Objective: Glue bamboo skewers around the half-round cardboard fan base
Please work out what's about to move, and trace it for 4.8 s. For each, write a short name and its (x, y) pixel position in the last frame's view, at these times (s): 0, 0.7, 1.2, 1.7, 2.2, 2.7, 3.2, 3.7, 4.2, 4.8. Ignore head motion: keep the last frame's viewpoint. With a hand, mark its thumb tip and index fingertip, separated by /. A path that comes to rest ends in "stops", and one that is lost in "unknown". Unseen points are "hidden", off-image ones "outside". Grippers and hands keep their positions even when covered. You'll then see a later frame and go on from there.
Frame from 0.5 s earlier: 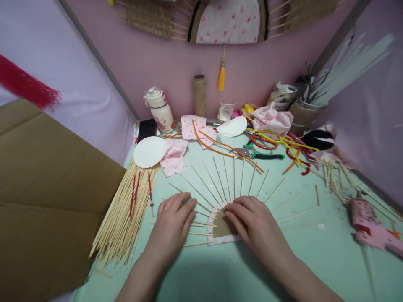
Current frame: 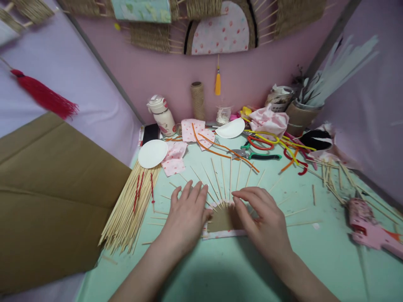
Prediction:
left hand: (207, 205)/(207, 188) (214, 191)/(210, 177) (215, 190)/(212, 178) (215, 190)/(212, 177) (216, 191)/(213, 177) (198, 189)/(195, 177) (210, 195)/(201, 177) (210, 194)/(204, 177) stops

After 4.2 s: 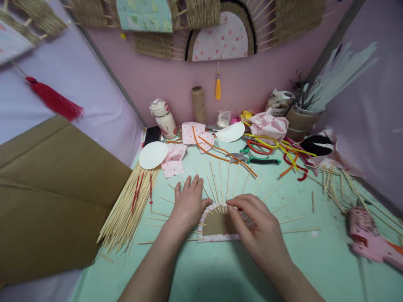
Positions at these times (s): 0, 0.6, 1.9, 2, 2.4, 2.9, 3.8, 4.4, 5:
left hand: (208, 197)/(203, 180) (208, 197)/(204, 179) (203, 202)/(194, 183) (203, 202)/(193, 182) (203, 200)/(194, 182) (204, 199)/(194, 180) (202, 198)/(193, 179) (184, 196)/(184, 191) (192, 201)/(188, 195)

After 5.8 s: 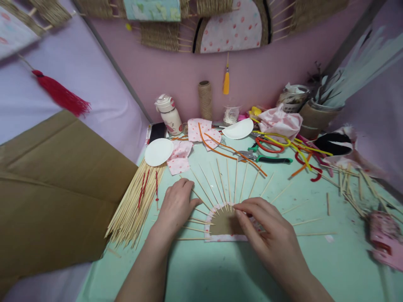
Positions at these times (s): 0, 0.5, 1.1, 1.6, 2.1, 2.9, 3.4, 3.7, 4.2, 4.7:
single bamboo skewer: (194, 208) (194, 208) (194, 208) (188, 206) (189, 201) (190, 200) (190, 200) (189, 200) hidden hidden
left hand: (198, 198)/(195, 190) (198, 199)/(195, 187) (184, 192)/(183, 182) (172, 199)/(180, 202) (179, 194)/(185, 198) (195, 210)/(196, 198) (198, 217)/(193, 197) (197, 216)/(192, 196) (204, 208)/(199, 190) (204, 207)/(199, 190)

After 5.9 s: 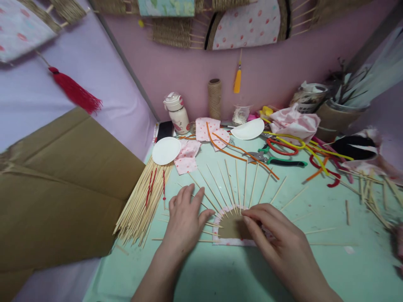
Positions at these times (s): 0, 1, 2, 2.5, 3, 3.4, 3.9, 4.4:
single bamboo skewer: hidden hidden hidden (198, 221) (194, 220) (194, 215) (195, 211) (195, 209)

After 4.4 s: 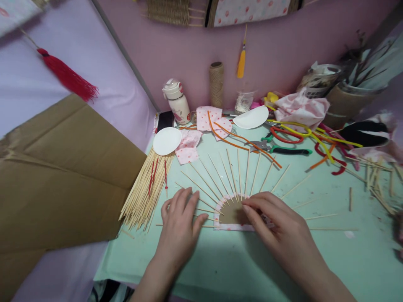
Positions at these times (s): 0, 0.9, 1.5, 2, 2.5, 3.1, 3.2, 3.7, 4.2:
left hand: (199, 210)/(197, 194) (207, 218)/(202, 196) (206, 227)/(201, 202) (214, 235)/(202, 209) (214, 234)/(204, 208) (164, 187)/(174, 183) (162, 187)/(172, 184) (161, 195)/(169, 191) (194, 229)/(192, 208)

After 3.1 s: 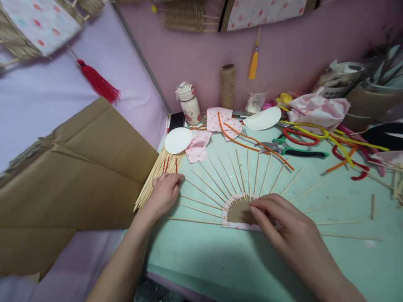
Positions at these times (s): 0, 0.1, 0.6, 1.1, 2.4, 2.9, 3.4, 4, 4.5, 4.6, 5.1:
left hand: (175, 183)/(184, 179) (173, 182)/(182, 180) (172, 190)/(179, 187) (202, 224)/(201, 204) (215, 227)/(209, 203) (212, 225)/(206, 202) (211, 225)/(206, 202) (201, 227)/(201, 209) (215, 235)/(209, 212) (215, 233)/(208, 209) (211, 232)/(206, 209)

